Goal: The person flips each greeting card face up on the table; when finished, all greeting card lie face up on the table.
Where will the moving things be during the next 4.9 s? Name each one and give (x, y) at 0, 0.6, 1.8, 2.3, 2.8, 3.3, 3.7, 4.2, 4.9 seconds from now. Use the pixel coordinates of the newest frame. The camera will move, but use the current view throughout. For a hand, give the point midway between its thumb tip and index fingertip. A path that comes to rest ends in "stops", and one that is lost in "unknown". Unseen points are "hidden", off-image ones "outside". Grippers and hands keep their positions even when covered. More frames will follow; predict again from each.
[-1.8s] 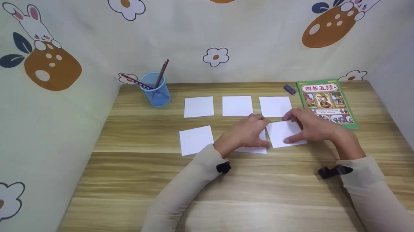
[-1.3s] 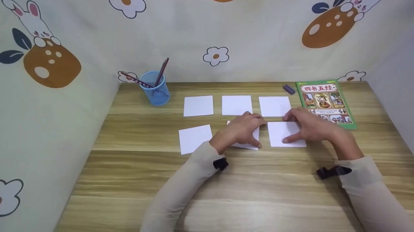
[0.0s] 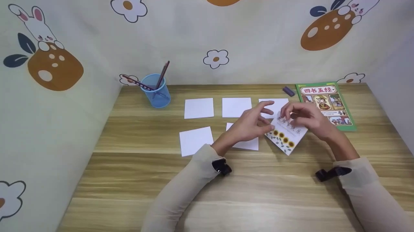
red calligraphy card (老师您辛苦了): (243, 137) (243, 137) (241, 136) (239, 137) (239, 135) (237, 125) (240, 131) (243, 134) (243, 136)
left hand: (272, 116) (268, 127) (242, 134) (235, 139) (234, 129) (236, 111) (236, 118) (232, 128) (230, 133)
right hand: (289, 124) (273, 126) (244, 136) (239, 137) (237, 127) (240, 119) (238, 125) (243, 127) (242, 139)

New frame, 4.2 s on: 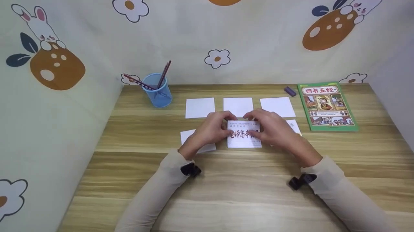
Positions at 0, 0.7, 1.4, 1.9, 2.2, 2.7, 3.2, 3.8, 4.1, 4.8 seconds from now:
plum blossom greeting card: (198, 141) (198, 141) (199, 141) (197, 142) (198, 140) (196, 135) (202, 127) (198, 137) (199, 141) (203, 139)
left hand: (233, 128) (231, 132) (211, 142) (200, 142) (198, 140) (198, 129) (204, 110) (200, 128) (201, 131) (197, 134)
right hand: (244, 127) (243, 139) (224, 134) (208, 143) (209, 144) (202, 136) (203, 118) (208, 125) (203, 134) (208, 145)

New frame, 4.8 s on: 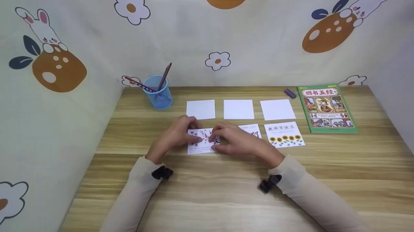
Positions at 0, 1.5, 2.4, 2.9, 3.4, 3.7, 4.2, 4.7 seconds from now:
pink carnation greeting card: (278, 110) (276, 109) (273, 110) (273, 110) (274, 109) (277, 107) (275, 101) (275, 105)
left hand: (198, 136) (255, 117) (264, 115) (266, 114) (264, 109) (267, 105) (269, 112) (270, 115)
right hand: (208, 147) (268, 114) (268, 116) (268, 117) (266, 117) (268, 111) (280, 99) (278, 111)

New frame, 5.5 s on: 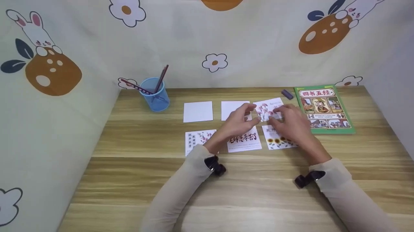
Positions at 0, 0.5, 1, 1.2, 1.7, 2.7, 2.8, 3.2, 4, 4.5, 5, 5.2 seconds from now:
left hand: (255, 114) (227, 113) (225, 114) (225, 114) (227, 114) (241, 115) (240, 117) (235, 125) (235, 127) (231, 124) (208, 119) (197, 116)
right hand: (269, 116) (246, 115) (247, 117) (247, 117) (239, 120) (238, 109) (240, 109) (242, 113) (240, 123) (235, 120) (208, 119) (205, 124)

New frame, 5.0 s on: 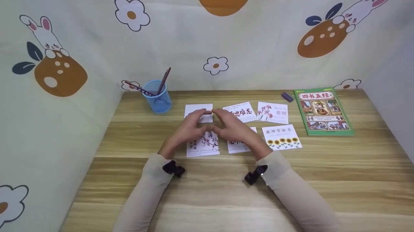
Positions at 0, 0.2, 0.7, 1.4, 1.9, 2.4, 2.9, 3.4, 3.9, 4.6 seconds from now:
red calligraphy card (桃李满天下): (199, 113) (199, 114) (200, 114) (204, 107) (206, 107) (205, 107) (201, 115) stops
left hand: (209, 121) (199, 118) (198, 119) (196, 106) (194, 98) (198, 105) (190, 114) (197, 119) stops
right hand: (209, 120) (206, 125) (207, 127) (206, 128) (203, 116) (206, 112) (206, 123) (206, 128) stops

